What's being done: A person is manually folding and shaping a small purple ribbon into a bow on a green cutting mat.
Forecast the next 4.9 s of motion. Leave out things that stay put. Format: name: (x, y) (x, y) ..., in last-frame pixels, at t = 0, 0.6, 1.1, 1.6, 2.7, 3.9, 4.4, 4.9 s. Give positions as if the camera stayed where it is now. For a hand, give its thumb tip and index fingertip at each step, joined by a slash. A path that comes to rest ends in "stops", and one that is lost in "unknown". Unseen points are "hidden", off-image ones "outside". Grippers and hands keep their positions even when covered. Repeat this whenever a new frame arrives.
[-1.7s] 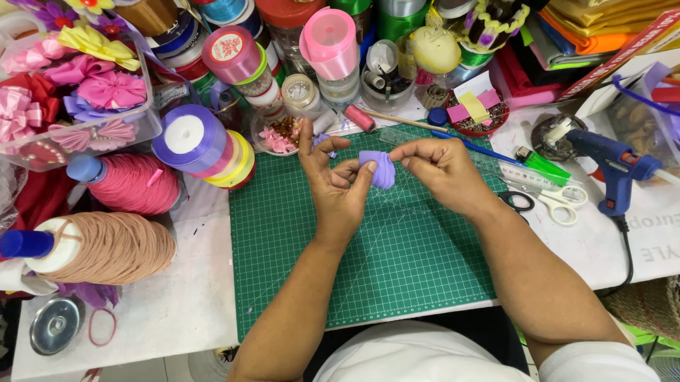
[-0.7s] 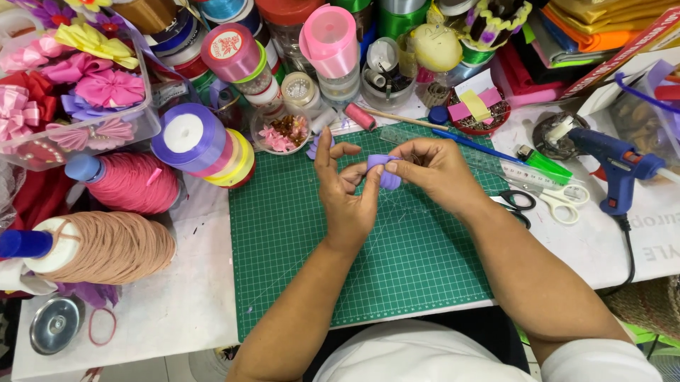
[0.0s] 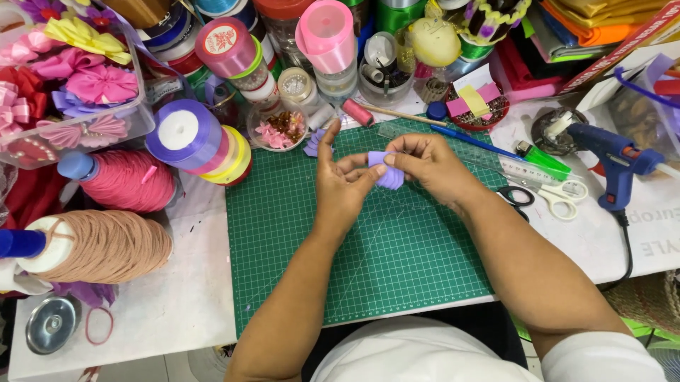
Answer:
right hand: (383, 161)/(379, 160) (384, 164)/(385, 161) (384, 163)/(382, 161) (388, 160)/(388, 159) (388, 156)/(394, 156) (393, 158)/(398, 157) stops

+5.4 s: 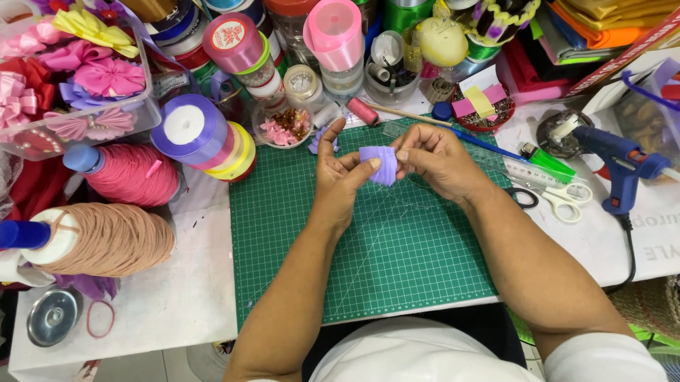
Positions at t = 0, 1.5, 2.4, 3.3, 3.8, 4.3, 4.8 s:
right hand: (397, 156)/(402, 156) (391, 162)/(389, 158) (390, 163)/(389, 162) (390, 160)/(391, 158) (389, 159)/(389, 157) (388, 159)/(388, 156) (401, 140)/(393, 150)

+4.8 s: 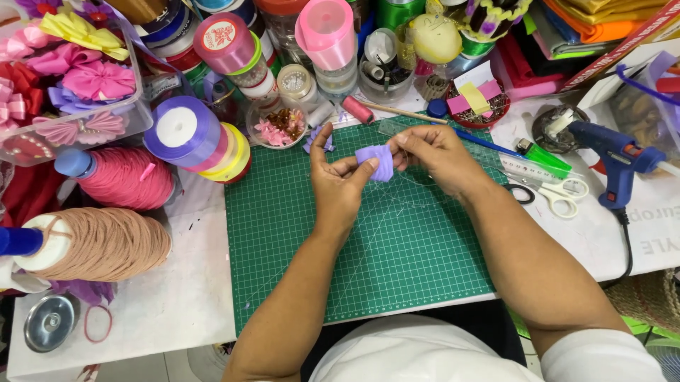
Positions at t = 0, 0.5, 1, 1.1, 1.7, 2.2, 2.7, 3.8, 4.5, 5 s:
left hand: (378, 162)/(330, 126) (385, 165)/(337, 124) (384, 169)/(337, 126) (385, 169)/(336, 125) (374, 160)/(328, 122) (378, 161)/(333, 118) (378, 160)/(335, 117) (377, 157)/(374, 151) stops
right hand: (396, 139)/(388, 149) (381, 161)/(382, 156) (382, 162)/(381, 160) (381, 160)/(382, 159) (387, 151)/(386, 149) (392, 155)/(392, 151) (393, 158)/(393, 154) (394, 158)/(389, 154) (391, 155)/(385, 154) (387, 156)/(383, 153)

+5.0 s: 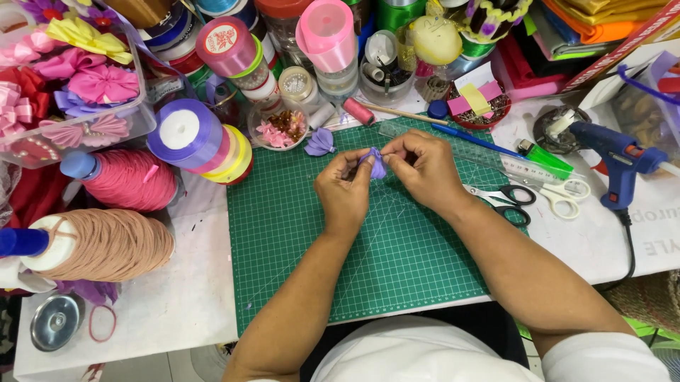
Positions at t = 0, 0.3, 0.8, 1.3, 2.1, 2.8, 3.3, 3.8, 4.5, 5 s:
left hand: (371, 159)/(371, 150) (374, 159)/(372, 149) (373, 160)/(371, 151) (375, 160)/(373, 151) (366, 156)/(364, 148) (369, 157)/(367, 148) (369, 162)/(347, 135) (361, 156)/(336, 135) (365, 158)/(336, 135) (373, 161)/(339, 130)
right hand: (387, 157)/(383, 154) (390, 155)/(389, 151) (390, 158)/(391, 156) (388, 157)/(389, 155) (389, 148)/(387, 156) (384, 150)/(383, 158) (378, 158)/(374, 152) (509, 193)/(521, 181) (606, 198)/(618, 191) (477, 177)/(478, 168)

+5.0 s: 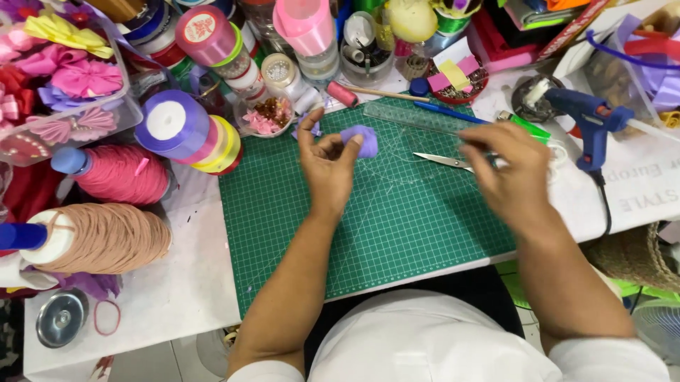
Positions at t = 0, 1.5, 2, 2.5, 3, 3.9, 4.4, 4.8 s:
folded purple ribbon: (362, 141) (378, 149) (377, 138) (374, 144) (374, 145) (366, 142) (390, 172) (388, 171)
left hand: (358, 139)/(323, 111) (366, 140)/(345, 113) (383, 152)/(347, 117) (379, 138)/(367, 133) (377, 139)/(365, 139) (368, 139)/(354, 133) (390, 167)/(384, 159) (391, 170)/(380, 141)
right hand: (457, 145)/(458, 136) (377, 137)/(376, 137) (377, 125)/(378, 127) (368, 133)/(371, 134) (367, 133)/(368, 133) (374, 143)/(370, 132) (389, 157)/(390, 159) (384, 150)/(384, 158)

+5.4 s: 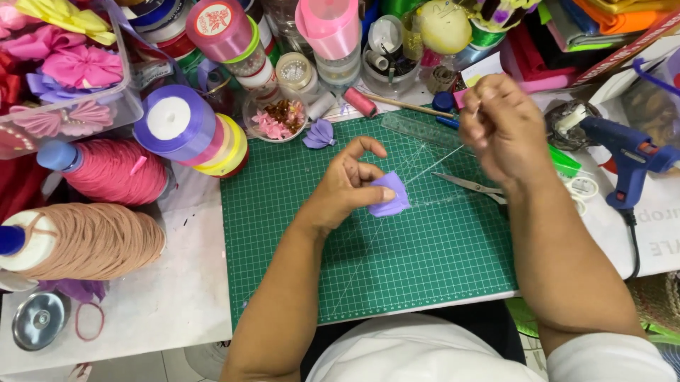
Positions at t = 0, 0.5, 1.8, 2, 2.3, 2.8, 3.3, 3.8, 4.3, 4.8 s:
folded purple ribbon: (390, 195) (333, 160) (289, 151) (285, 149) (288, 150) (379, 171) (387, 176) stops
needle with white thread: (475, 112) (507, 98) (573, 48) (596, 39) (602, 37) (427, 130) (402, 167) stops
left hand: (393, 200)/(386, 157) (335, 163)/(326, 127) (289, 147)/(277, 112) (284, 148)/(271, 111) (288, 147)/(274, 111) (380, 171)/(362, 125) (386, 174)/(375, 159) (385, 172)/(363, 158) (389, 171)/(386, 154) (391, 175)/(388, 157)
right hand: (486, 90)/(488, 92) (516, 71)/(514, 67) (605, 52)/(588, 38) (625, 46)/(606, 36) (629, 43)/(610, 36) (431, 133)/(420, 116) (397, 173)/(391, 164) stops

